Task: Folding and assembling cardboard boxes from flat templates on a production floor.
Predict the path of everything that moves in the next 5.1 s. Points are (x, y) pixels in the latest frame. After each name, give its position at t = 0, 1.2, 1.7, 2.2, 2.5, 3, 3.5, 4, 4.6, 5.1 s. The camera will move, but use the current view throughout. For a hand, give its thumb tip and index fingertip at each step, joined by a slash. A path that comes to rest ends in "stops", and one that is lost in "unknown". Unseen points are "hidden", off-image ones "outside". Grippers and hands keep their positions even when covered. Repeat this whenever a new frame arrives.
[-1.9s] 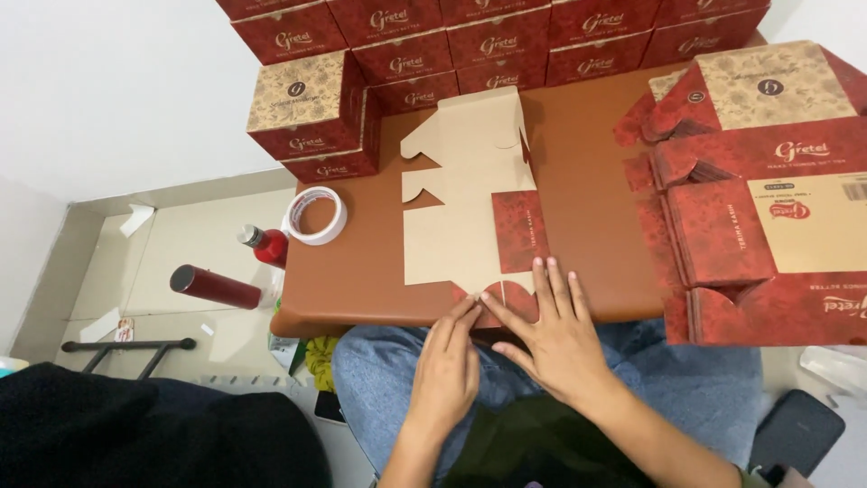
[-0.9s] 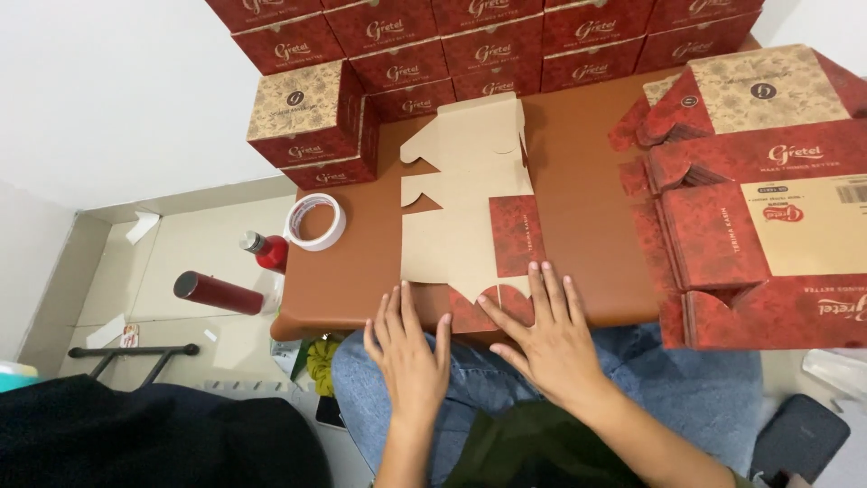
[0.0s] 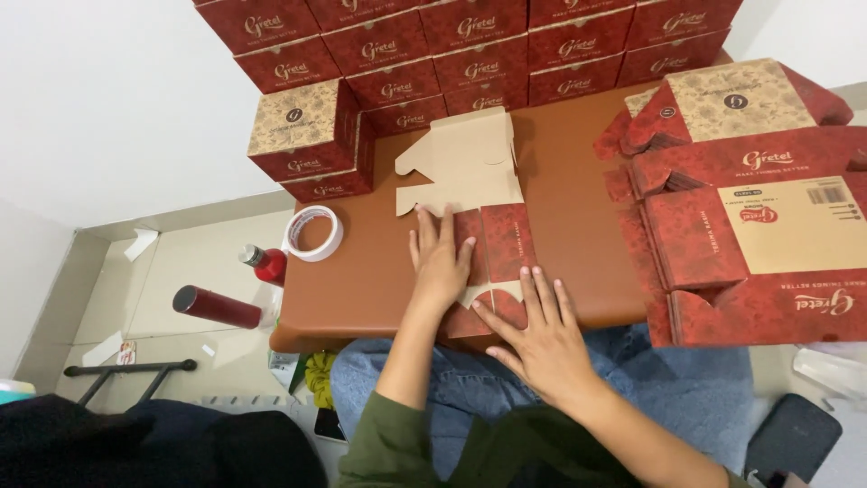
red and tan cardboard box template: (478, 224) (481, 223) (486, 227) (514, 243) (483, 250) (473, 243) (459, 242) (468, 247) (498, 225) (475, 237)
left hand: (471, 241)/(447, 208) (472, 199)/(453, 186) (463, 162)/(462, 147) (429, 252)/(400, 232) (404, 277)/(372, 248) (513, 277)/(515, 272) (513, 277)/(517, 280) (524, 297)/(541, 306) (484, 324)/(483, 291) (428, 323)/(420, 321)
right hand: (489, 349)/(478, 299) (496, 341)/(481, 297) (527, 338)/(500, 304) (651, 253)/(640, 227) (638, 282)/(621, 247) (603, 296)/(597, 294) (552, 282)/(544, 286) (607, 261)/(576, 246) (548, 346)/(536, 328) (473, 287)/(480, 286)

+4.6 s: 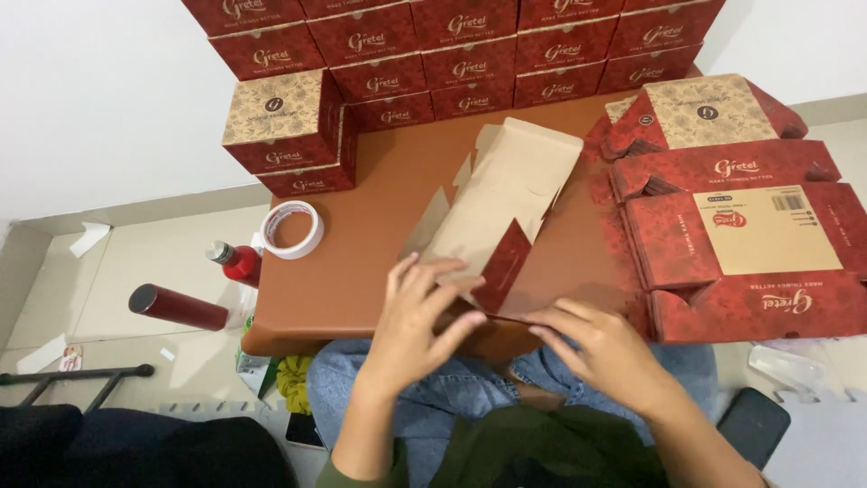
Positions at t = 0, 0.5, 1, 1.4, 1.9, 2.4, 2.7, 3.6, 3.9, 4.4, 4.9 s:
red and tan cardboard box template: (494, 217) (469, 230) (472, 228) (474, 232) (475, 227) (468, 227) (469, 226) (474, 230) (475, 230) (491, 240) (496, 241)
left hand: (482, 314)/(480, 282) (423, 315)/(416, 314) (431, 309)/(427, 313) (444, 298)/(435, 297) (447, 297)/(446, 293) (450, 299)/(449, 294) (451, 304)/(453, 296) (451, 280)/(459, 275) (455, 274)/(463, 274) (453, 280)/(463, 271) (441, 271)/(445, 265)
right hand: (541, 335)/(530, 319) (466, 279)/(473, 279) (471, 274)/(473, 277) (522, 283)/(516, 233) (520, 254)/(522, 258) (488, 268)/(485, 271) (484, 278)/(478, 285) (513, 293)/(507, 285) (511, 292)/(506, 289) (500, 331)/(497, 292) (524, 256)/(528, 246)

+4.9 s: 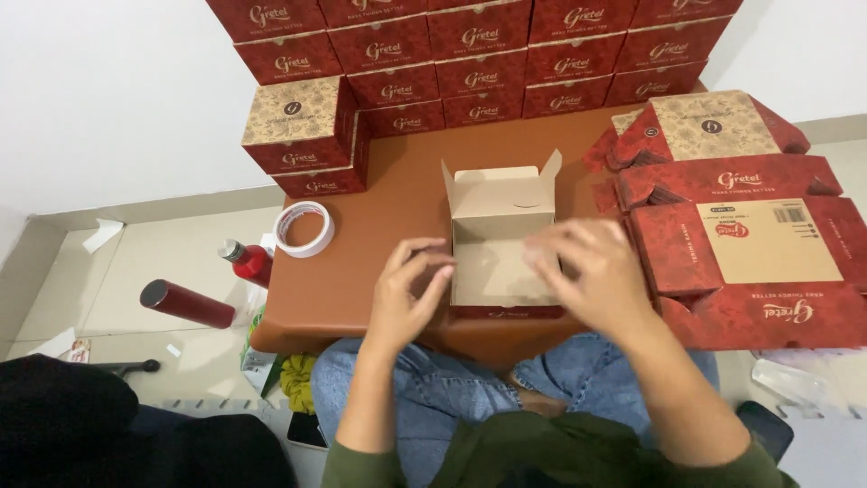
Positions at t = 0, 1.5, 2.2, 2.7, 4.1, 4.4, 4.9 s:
red and tan cardboard box template: (504, 244) (504, 253) (505, 258) (505, 258) (505, 257) (502, 256) (462, 236)
left hand: (449, 272)/(454, 266) (430, 247)/(426, 228) (446, 286)/(440, 236) (450, 286)/(446, 243) (460, 300)/(462, 289) (456, 299)/(459, 290) (408, 283)/(417, 273)
right hand: (531, 259)/(536, 250) (581, 233)/(579, 203) (567, 277)/(550, 228) (577, 253)/(560, 212) (568, 296)/(559, 294) (566, 295)/(557, 295) (518, 281)/(510, 281)

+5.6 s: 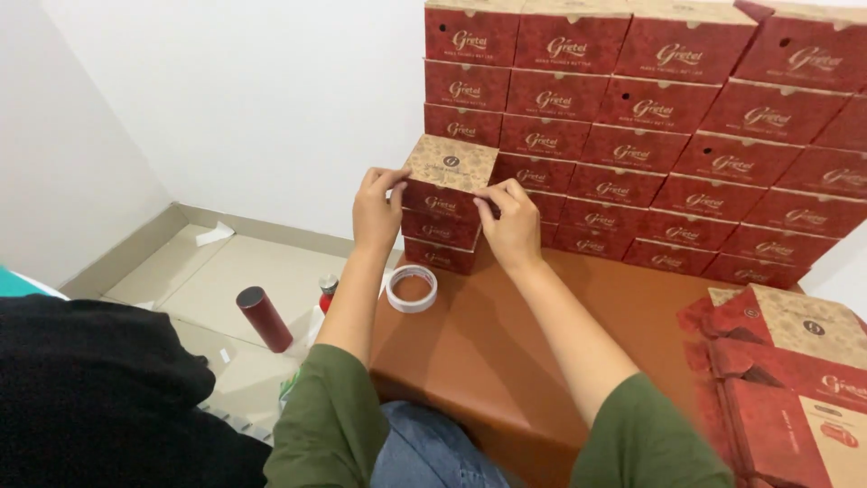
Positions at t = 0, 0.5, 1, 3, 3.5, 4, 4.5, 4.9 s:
red and tan cardboard box template: (813, 400) (813, 400) (813, 400) (813, 400) (813, 400) (813, 400) (813, 400) (862, 439)
left hand: (404, 185)/(410, 173) (407, 195)/(406, 180) (565, 396)/(567, 364) unknown
right hand: (478, 204)/(477, 198) (474, 207)/(472, 194) (596, 404)/(606, 365) (650, 435)/(660, 403) (688, 465)/(689, 427) outside outside outside

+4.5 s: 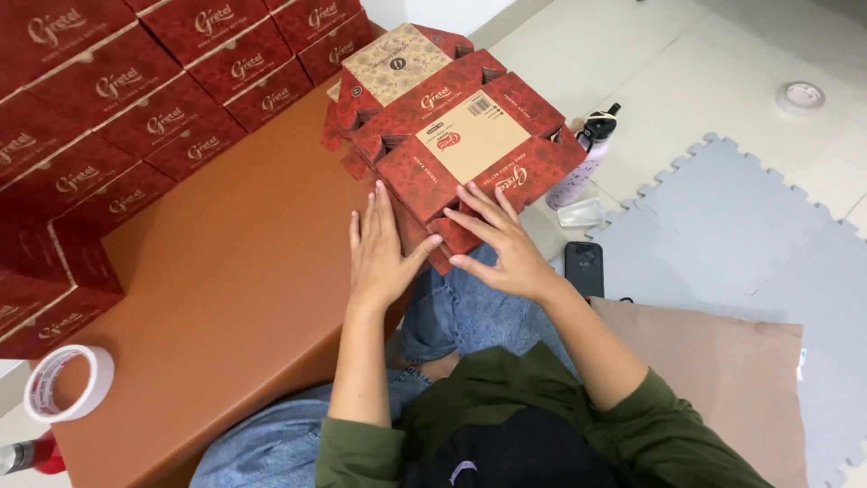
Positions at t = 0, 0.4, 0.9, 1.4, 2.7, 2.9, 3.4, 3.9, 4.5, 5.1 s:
red and tan cardboard box template: (462, 125) (466, 129) (457, 99) (388, 159) (300, 242) (296, 247) (292, 250) (294, 248) (295, 264) (324, 279)
left hand: (442, 239)/(379, 185) (447, 241)/(381, 186) (452, 246)/(372, 190) (396, 302)/(311, 282) (245, 347)/(215, 339) (230, 350)/(200, 343) (228, 353)/(209, 345) (221, 365)/(209, 348) (250, 394)/(216, 375) (213, 392)/(203, 394)
right hand: (449, 260)/(444, 215) (467, 239)/(454, 219) (507, 131)/(503, 128) (426, 161)/(444, 144) (332, 271)/(311, 235) (313, 312)/(302, 273) (291, 361)/(268, 315) (291, 365)/(280, 313) (327, 350)/(310, 286) (354, 277)/(347, 225)

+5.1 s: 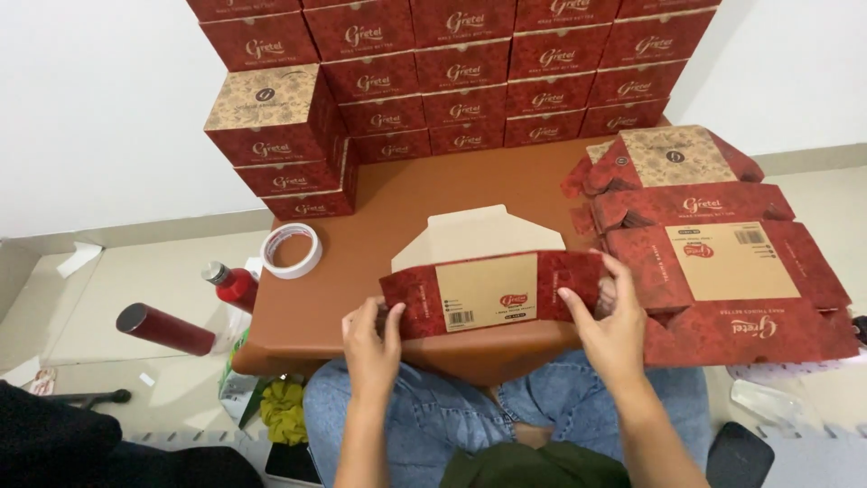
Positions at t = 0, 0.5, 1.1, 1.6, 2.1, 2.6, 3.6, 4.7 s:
red and tan cardboard box template: (488, 278) (480, 283) (479, 285) (466, 280) (474, 277) (461, 279) (468, 275) (471, 276)
left hand: (401, 310)/(392, 306) (408, 302)/(393, 286) (408, 303)/(391, 296) (398, 240)/(392, 233) (453, 247)/(441, 212) (489, 305)/(481, 266) (508, 321)/(499, 301) (422, 324)/(392, 278)
right hand: (565, 299)/(591, 257) (498, 312)/(505, 271) (507, 298)/(509, 256) (522, 324)/(524, 291) (504, 340)/(519, 297) (502, 288)/(515, 258) (536, 296)/(539, 278) (585, 254)/(594, 222)

